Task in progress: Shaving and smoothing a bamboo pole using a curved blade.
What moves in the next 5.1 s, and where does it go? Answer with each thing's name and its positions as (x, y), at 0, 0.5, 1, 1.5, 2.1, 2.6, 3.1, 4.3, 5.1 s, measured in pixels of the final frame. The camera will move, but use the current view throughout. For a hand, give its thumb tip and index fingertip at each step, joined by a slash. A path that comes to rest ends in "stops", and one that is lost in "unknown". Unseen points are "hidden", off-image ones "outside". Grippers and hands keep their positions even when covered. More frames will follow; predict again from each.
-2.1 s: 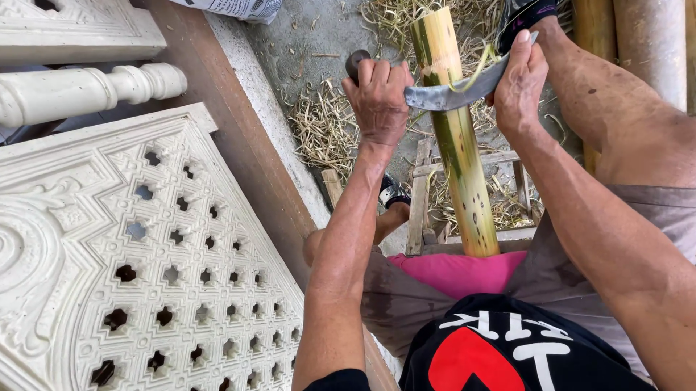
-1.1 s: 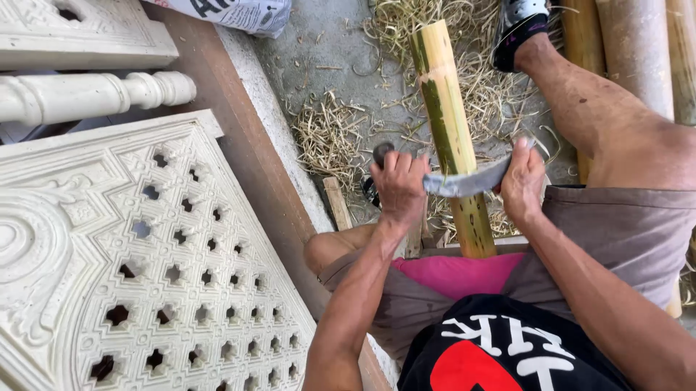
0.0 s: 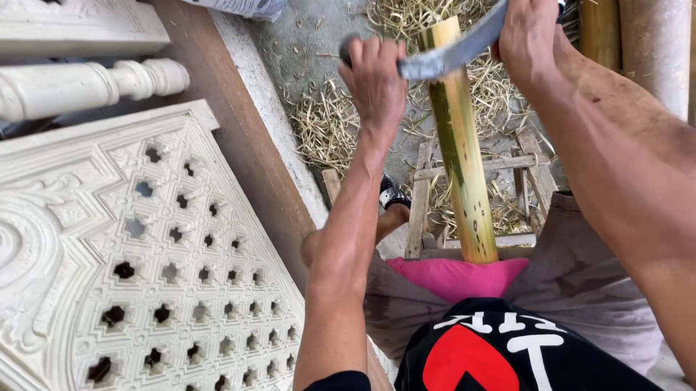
curved blade with dark handle: (437, 63) (460, 206) (436, 105) (417, 42) (455, 207) (442, 96) (436, 84) (420, 31) (445, 107)
left hand: (404, 54)/(397, 59) (422, 185)/(416, 198) (395, 89)/(391, 99) (376, 48)/(376, 42) (413, 193)/(411, 201) (389, 90)/(389, 103) (393, 86)/(395, 86) (369, 31)/(375, 33) (401, 82)/(392, 95)
right hand: (522, 8)/(506, 28) (523, 157)/(518, 172) (508, 18)/(497, 43) (509, 4)/(499, 29) (510, 155)/(509, 168) (520, 24)/(516, 24) (529, 28)/(517, 41) outside (517, 24)/(502, 47)

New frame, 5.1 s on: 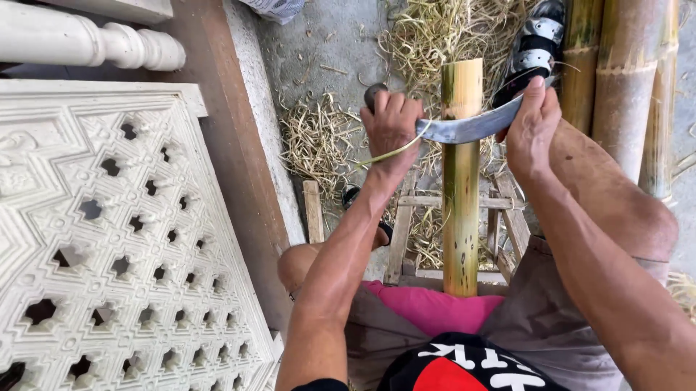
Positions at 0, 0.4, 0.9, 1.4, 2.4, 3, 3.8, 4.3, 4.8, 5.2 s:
curved blade with dark handle: (461, 130) (434, 62) (382, 159) (441, 203) (466, 134) (465, 117) (462, 235) (469, 162) (466, 39) (462, 241)
short partly shaved bamboo pole: (461, 177) (461, 177) (451, 189) (470, 168) stops
left hand: (426, 98)/(415, 108) (405, 70)/(400, 79) (398, 193)/(399, 204) (404, 201)/(394, 212) (430, 105)/(419, 120) (426, 89)/(419, 98) (433, 207)/(422, 219) (434, 129)/(424, 139) unknown
right hand: (542, 71)/(521, 88) (516, 47)/(512, 61) (431, 203)/(457, 185) (543, 195)/(521, 198) (549, 83)/(526, 97) (548, 63)/(522, 78) (528, 206)/(511, 222) (546, 124)/(523, 137) (556, 37)/(529, 54) (529, 205)/(511, 221)

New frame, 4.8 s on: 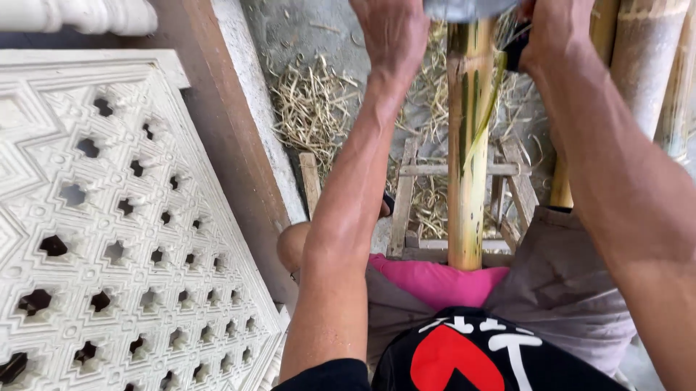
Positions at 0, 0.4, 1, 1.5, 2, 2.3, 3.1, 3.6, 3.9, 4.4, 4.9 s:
curved blade with dark handle: (465, 9) (464, 227) (472, 159) (471, 77) (468, 185) (473, 202) (475, 65) (474, 189) (472, 108) (475, 118) (464, 221)
right hand: (564, 2)/(535, 22) (534, 188)/(515, 205) (560, 121)/(534, 138) (569, 23)/(538, 44) (548, 145)/(525, 164) (550, 166)/(527, 182) (571, 2)/(542, 30) (551, 153)/(527, 172) (566, 61)/(536, 83) (565, 69)/(540, 93) (530, 179)/(517, 197)

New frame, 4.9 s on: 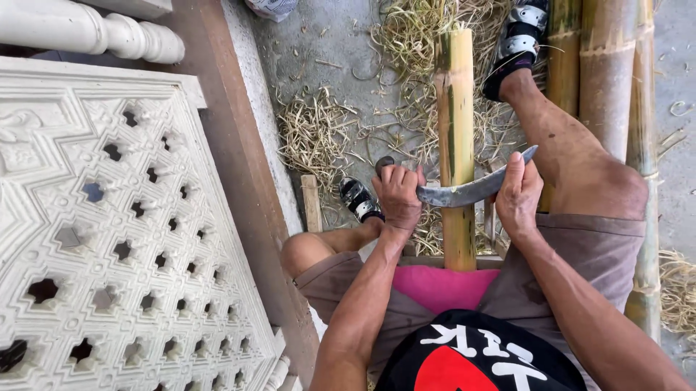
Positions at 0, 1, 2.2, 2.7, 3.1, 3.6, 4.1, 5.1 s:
curved blade with dark handle: (457, 195) (453, 84) (453, 26) (383, 73) (370, 84) (452, 203) (463, 196) (469, 199)
left hand: (423, 168)/(416, 181) (416, 57)/(412, 71) (414, 5)/(411, 17) (372, 103)/(372, 111) (352, 120)/(351, 136) (420, 189)/(408, 200) (439, 172)/(426, 181) (445, 171)/(433, 181)
right hand: (518, 154)/(506, 173) (531, 11)/(514, 32) outside/(512, 4) (427, 163)/(477, 135) (430, 176)/(447, 151) (534, 174)/(510, 181) (539, 159)/(521, 176) (537, 167)/(517, 184)

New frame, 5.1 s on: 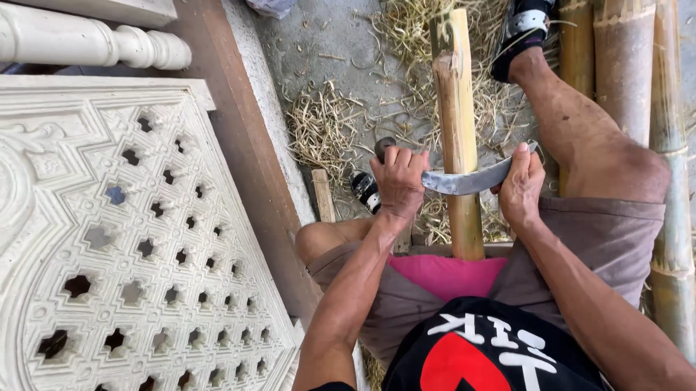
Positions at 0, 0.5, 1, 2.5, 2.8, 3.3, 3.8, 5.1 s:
curved blade with dark handle: (459, 184) (452, 103) (445, 93) (443, 58) (438, 31) (437, 13) (365, 236) (464, 227)
short partly shaved bamboo pole: (458, 135) (458, 135) (458, 135) (458, 135) (458, 135) (458, 135) (482, 170) (475, 156)
left hand: (432, 157)/(420, 168) (422, 73)/(413, 84) (414, 59)/(407, 61) (401, 32)/(398, 39) (397, 11)/(396, 21) (392, 38)/(390, 50) (338, 247)/(336, 252) (437, 217)/(422, 224)
right hand: (525, 146)/(508, 165) (532, 51)/(512, 71) (524, 21)/(505, 40) outside outside outside/(504, 8) (455, 217)/(489, 193) (560, 199)/(531, 204)

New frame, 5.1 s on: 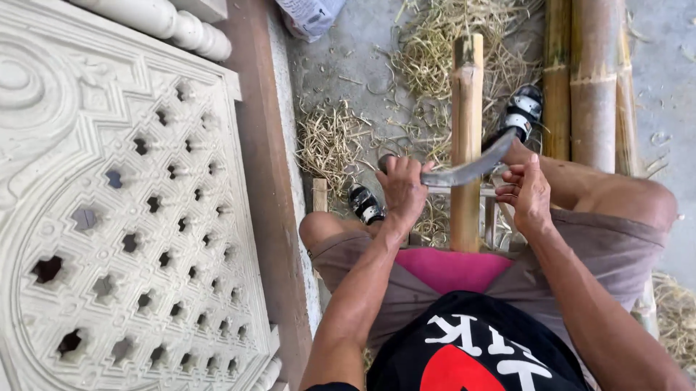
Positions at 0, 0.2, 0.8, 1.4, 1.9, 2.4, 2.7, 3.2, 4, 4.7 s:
curved blade with dark handle: (457, 175) (470, 210) (464, 104) (464, 177) (465, 110) (468, 135) (471, 154) (470, 68) (471, 97) (462, 172)
left hand: (434, 164)/(420, 173) (448, 186)/(434, 194) (440, 80)/(431, 93) (442, 148)/(431, 159) (446, 81)/(436, 92) (445, 106)/(439, 114) (452, 124)/(442, 133) (447, 37)/(441, 40) (439, 66)/(436, 73) (434, 151)/(427, 162)
right hand: (537, 159)/(512, 170) (526, 176)/(510, 194) (533, 63)/(515, 86) (523, 142)/(507, 159) (537, 81)/(517, 97) (533, 98)/(514, 114) (534, 127)/(516, 144) (538, 38)/(520, 59) (533, 53)/(520, 70) (517, 130)/(505, 145)

